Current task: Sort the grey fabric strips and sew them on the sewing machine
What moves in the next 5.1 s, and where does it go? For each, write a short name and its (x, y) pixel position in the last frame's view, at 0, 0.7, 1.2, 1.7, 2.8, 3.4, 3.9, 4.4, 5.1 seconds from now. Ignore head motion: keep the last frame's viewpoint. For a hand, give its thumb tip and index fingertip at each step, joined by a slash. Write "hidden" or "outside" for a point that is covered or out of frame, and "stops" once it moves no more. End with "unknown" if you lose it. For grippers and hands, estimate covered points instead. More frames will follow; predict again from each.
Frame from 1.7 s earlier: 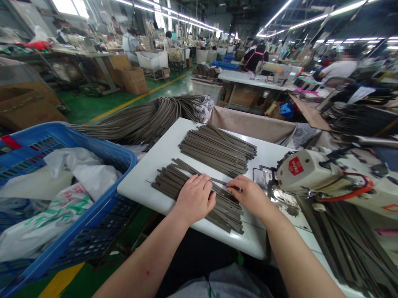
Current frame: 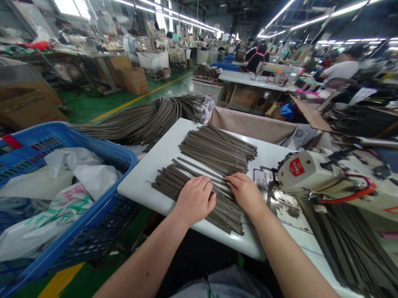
left hand: (213, 193)/(213, 188) (216, 193)/(211, 190) (214, 193)/(212, 181) (215, 193)/(211, 191) (214, 193)/(212, 187) (214, 192)/(214, 174) (214, 193)/(211, 189) (214, 193)/(213, 174) (214, 192)/(213, 177)
right hand: (229, 181)/(223, 180) (230, 180)/(227, 174) (230, 186)/(225, 184) (228, 181)/(225, 176) (228, 181)/(224, 178) (230, 190)/(221, 183) (230, 180)/(226, 175) (230, 187)/(224, 185) (232, 180)/(228, 178)

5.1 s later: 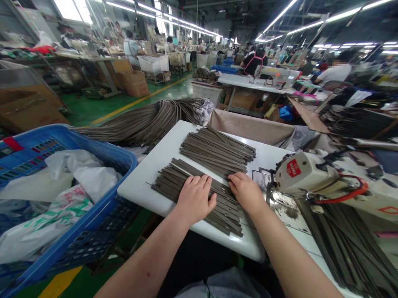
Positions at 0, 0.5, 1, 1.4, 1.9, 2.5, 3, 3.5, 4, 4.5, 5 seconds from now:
left hand: (213, 193)/(212, 178) (216, 189)/(216, 174) (217, 189)/(211, 188) (217, 190)/(216, 179) (216, 189)/(216, 175) (216, 189)/(212, 187) (216, 189)/(215, 174) (216, 190)/(212, 184) (216, 190)/(214, 178) (216, 190)/(212, 186) (216, 190)/(212, 187)
right hand: (230, 181)/(227, 179) (233, 187)/(221, 186) (230, 185)/(226, 181) (229, 191)/(222, 188) (226, 186)/(221, 186) (230, 180)/(226, 178) (230, 184)/(224, 183) (223, 182)/(220, 173) (228, 176)/(224, 169) (228, 179)/(225, 174) (231, 178)/(226, 176)

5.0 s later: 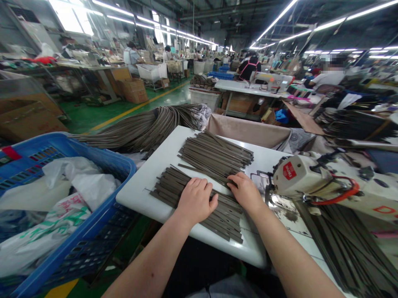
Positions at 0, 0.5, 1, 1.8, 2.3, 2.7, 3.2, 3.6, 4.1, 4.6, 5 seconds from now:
left hand: (215, 194)/(211, 191) (214, 194)/(212, 177) (215, 195)/(212, 191) (215, 194)/(211, 189) (215, 194)/(212, 184) (215, 194)/(213, 183) (214, 195)/(215, 174) (215, 194)/(213, 186) (215, 194)/(213, 183) stops
right hand: (229, 182)/(225, 180) (229, 182)/(223, 179) (226, 184)/(223, 181) (226, 186)/(221, 182) (230, 191)/(220, 185) (230, 183)/(226, 177) (232, 182)/(227, 181) (228, 183)/(226, 178) (230, 191)/(227, 189) (230, 181)/(225, 177) (228, 186)/(224, 188)

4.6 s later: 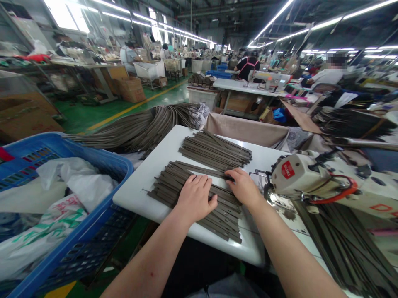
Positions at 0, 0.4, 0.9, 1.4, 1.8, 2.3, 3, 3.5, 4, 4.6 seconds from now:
right hand: (229, 180)/(223, 176) (227, 185)/(222, 187) (227, 177)/(224, 175) (226, 180)/(221, 182) (228, 181)/(221, 176) (226, 185)/(217, 180) (231, 177)/(226, 170) (230, 179)/(224, 176) (228, 180)/(223, 174) (232, 185)/(221, 185)

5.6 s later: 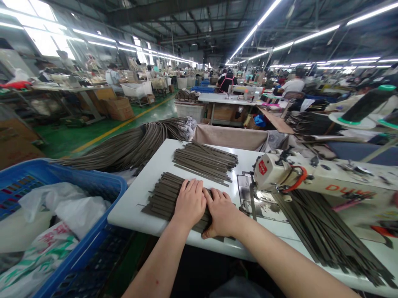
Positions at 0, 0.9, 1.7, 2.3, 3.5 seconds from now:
bundle of grey fabric strips: (188, 206) (194, 200) (196, 204) (193, 209) (188, 225)
left hand: (201, 194)/(204, 182) (203, 245)/(208, 243) (198, 223)/(200, 218) (198, 221)/(198, 217) (198, 220)/(198, 214)
right hand: (205, 239)/(203, 188) (208, 220)/(206, 186) (207, 224)/(208, 195) (205, 230)/(204, 207) (194, 252)/(198, 220)

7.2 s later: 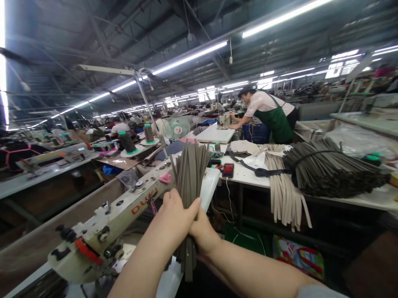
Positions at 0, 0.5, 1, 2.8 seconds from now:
bundle of grey fabric strips: (187, 207) (204, 196) (205, 196) (210, 189)
left hand: (196, 199)/(181, 198) (209, 181)/(196, 182) (201, 174)/(203, 180) (196, 174)/(202, 174)
right hand: (171, 225)/(177, 198) (198, 198)/(195, 188) (203, 200)/(199, 193) (207, 192)/(203, 190)

